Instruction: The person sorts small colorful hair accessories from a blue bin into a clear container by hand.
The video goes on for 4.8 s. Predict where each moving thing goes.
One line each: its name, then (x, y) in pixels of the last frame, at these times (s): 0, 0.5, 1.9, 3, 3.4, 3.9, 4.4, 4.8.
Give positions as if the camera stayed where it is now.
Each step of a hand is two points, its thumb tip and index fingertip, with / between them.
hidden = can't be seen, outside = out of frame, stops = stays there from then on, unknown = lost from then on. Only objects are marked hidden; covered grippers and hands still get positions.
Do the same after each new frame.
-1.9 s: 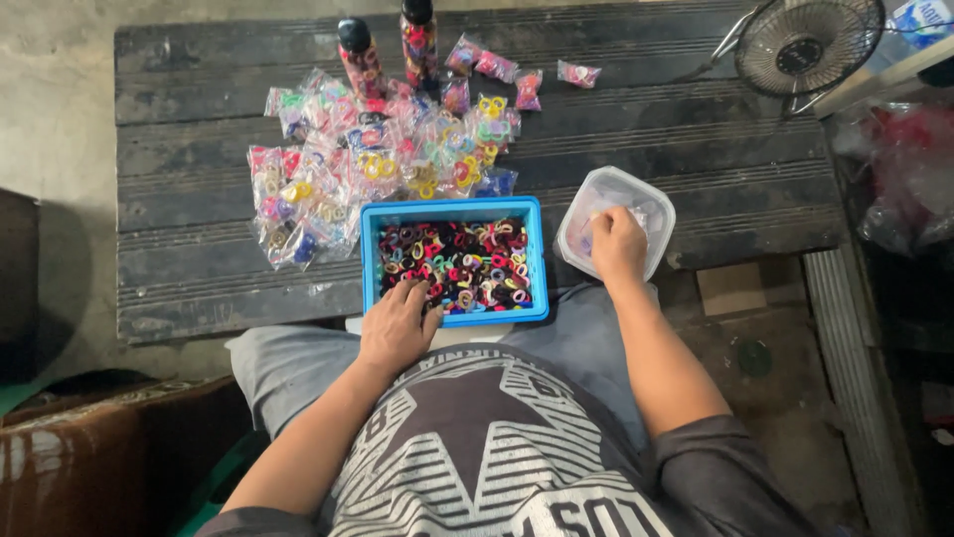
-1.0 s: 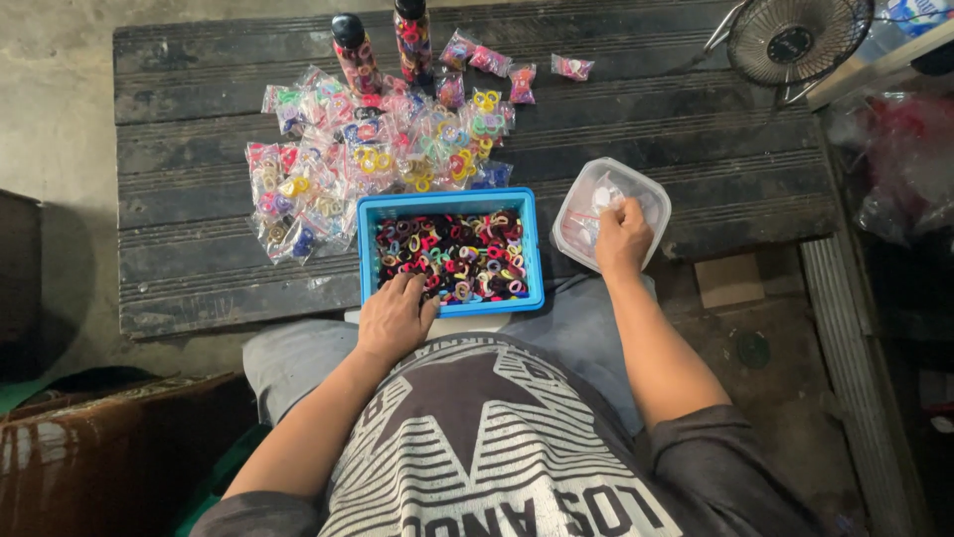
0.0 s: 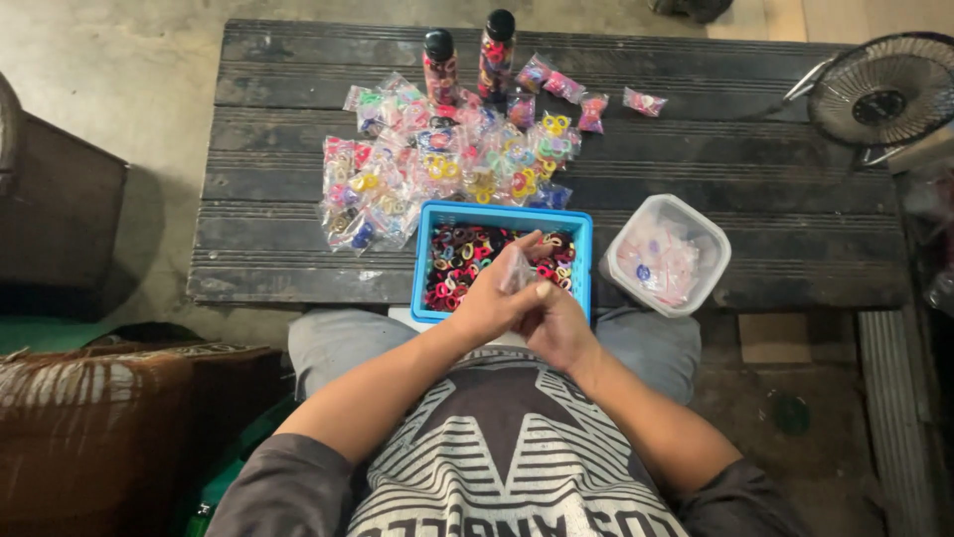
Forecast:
small clear zip bag: (516, 272) (510, 285) (452, 273) (455, 276) (452, 274) (458, 274) (471, 279) (472, 278)
left hand: (550, 290)/(539, 234) (533, 294)/(525, 275) (472, 270)/(457, 261) (476, 271)/(460, 262) (474, 270)/(458, 261) (477, 272)/(461, 264) (486, 280)/(467, 273) (485, 278)/(469, 272)
right hand: (527, 272)/(507, 292) (505, 294)/(488, 291) (558, 263)/(550, 252) (526, 285)/(519, 278) (524, 280)/(514, 272) (534, 269)/(537, 258) stops

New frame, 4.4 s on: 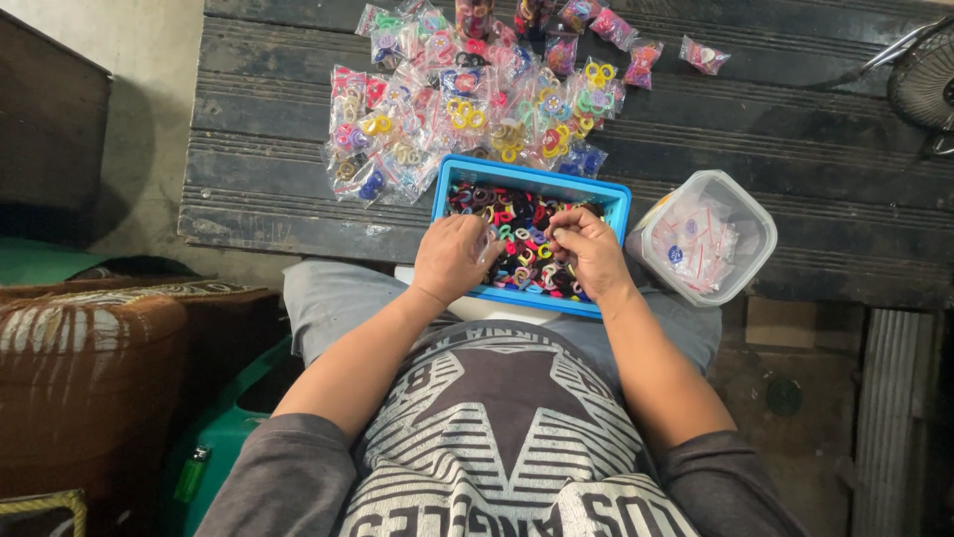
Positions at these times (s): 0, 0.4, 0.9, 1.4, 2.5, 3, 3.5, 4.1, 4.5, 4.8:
small black hair tie: hidden hidden hidden hidden hidden hidden (539, 250) (539, 252) (507, 245) hidden
right hand: (555, 233)/(554, 220) (557, 238)/(558, 219) (547, 221)/(550, 218) (548, 244)/(549, 240) (566, 217)/(564, 207) (537, 240)/(530, 228) (551, 263)/(542, 249) (544, 256)/(540, 242) (511, 254)/(517, 243) (488, 253)/(486, 254)

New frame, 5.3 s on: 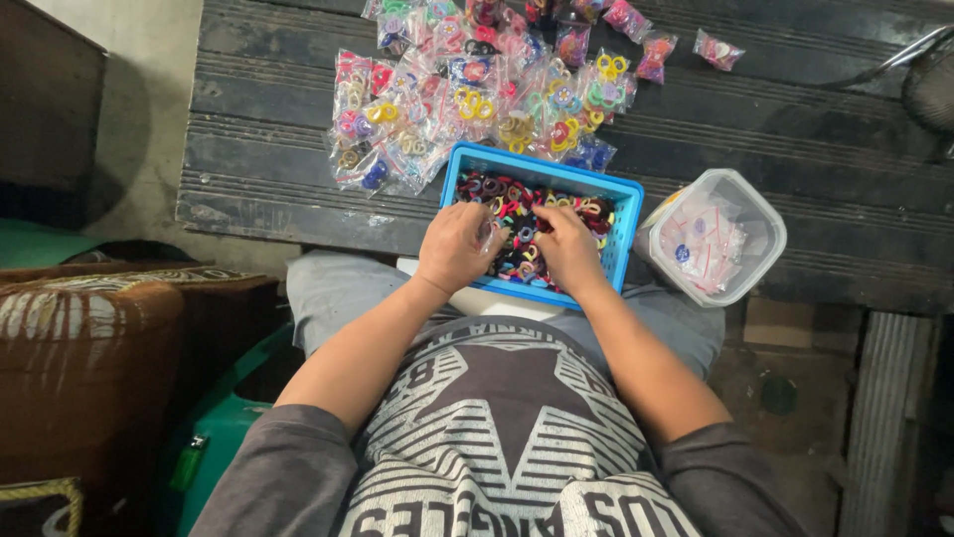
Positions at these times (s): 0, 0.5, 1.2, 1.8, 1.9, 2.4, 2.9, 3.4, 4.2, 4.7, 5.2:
small black hair tie: hidden hidden hidden hidden hidden (540, 229) (513, 238) hidden hidden hidden hidden
right hand: (539, 235)/(534, 210) (544, 236)/(531, 220) (532, 231)/(534, 232) (538, 237)/(526, 228) (542, 234)/(530, 219) (552, 230)/(545, 225) (519, 242)/(526, 233) (548, 221)/(544, 224) (553, 231)/(547, 211) (563, 231)/(571, 222) (541, 236)/(542, 225)

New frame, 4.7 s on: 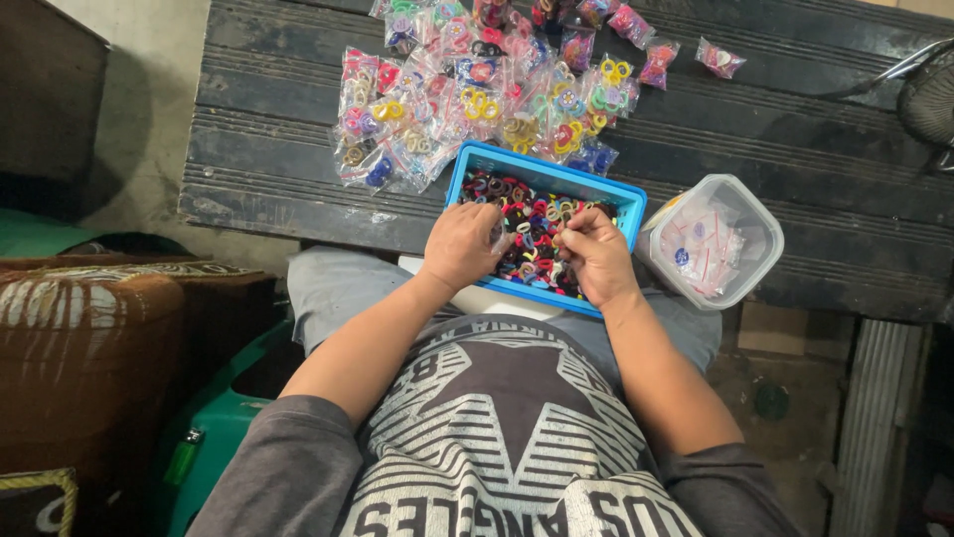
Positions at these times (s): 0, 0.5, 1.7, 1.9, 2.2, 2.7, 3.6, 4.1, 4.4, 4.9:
small clear zip bag: (498, 234) (498, 237) (484, 230) (482, 229) (468, 224) (458, 227) (456, 227) (453, 226) (454, 226) (475, 216)
left hand: (511, 237)/(494, 226) (507, 235)/(494, 228) (485, 184)/(512, 196) (481, 184)/(509, 198) (465, 180)/(493, 191) (451, 184)/(482, 196) (445, 187)/(485, 200) (434, 184)/(478, 202) (446, 186)/(480, 201) (503, 223)/(497, 214)
right hand: (564, 234)/(572, 225) (543, 239)/(544, 227) (538, 245)/(544, 231) (534, 245)/(542, 232) (556, 230)/(558, 218) (550, 227)/(542, 217) (556, 222)/(550, 210) (525, 234)/(511, 230) (532, 235)/(519, 215) (539, 232)/(543, 223)

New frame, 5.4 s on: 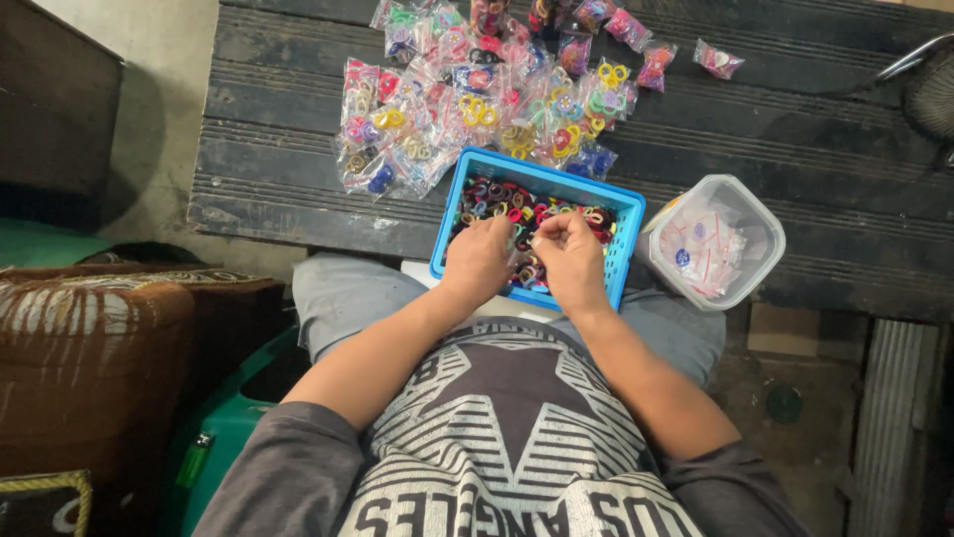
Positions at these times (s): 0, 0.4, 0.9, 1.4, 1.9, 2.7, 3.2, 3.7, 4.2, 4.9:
small clear zip bag: (510, 246) (512, 248) (523, 238) (528, 241) (522, 259) (524, 258) (524, 259) (523, 249) (535, 235) hidden
right hand: (541, 241)/(545, 230) (510, 257)/(510, 245) (544, 253)/(539, 242) (545, 253)/(541, 245) (531, 262)/(528, 255) (531, 259)/(529, 250) (529, 259)/(526, 256) (540, 250)/(536, 246) (550, 235)/(549, 232) (666, 180)/(671, 160)

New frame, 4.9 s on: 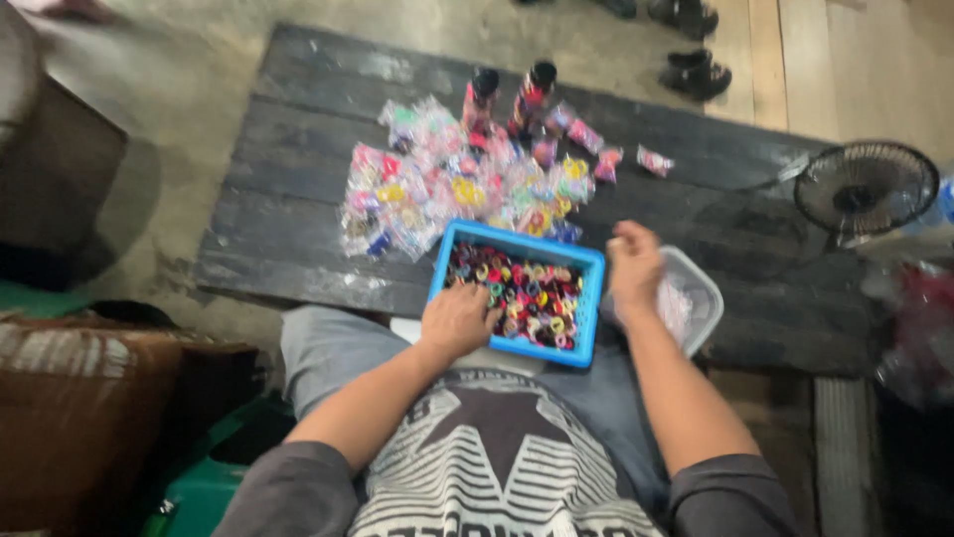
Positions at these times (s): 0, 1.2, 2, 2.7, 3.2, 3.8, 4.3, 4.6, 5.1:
small clear zip bag: hidden (605, 277) (506, 311) (514, 320) (514, 328) (513, 325) stops
left hand: (500, 312)/(481, 303) (505, 320)/(504, 300) (530, 322)/(521, 296) (518, 328)/(510, 294) (511, 329)/(508, 319) (506, 328)/(503, 320) (511, 334)/(507, 324) (505, 325)/(501, 322) (501, 320)/(490, 325)
right hand: (616, 243)/(619, 227) (618, 300)/(635, 297) (507, 319)/(505, 304) (519, 318)/(519, 319) (518, 318)/(512, 327) (516, 322)/(511, 325) (519, 321)/(514, 327) (515, 325)/(512, 331) (520, 321)/(520, 325)

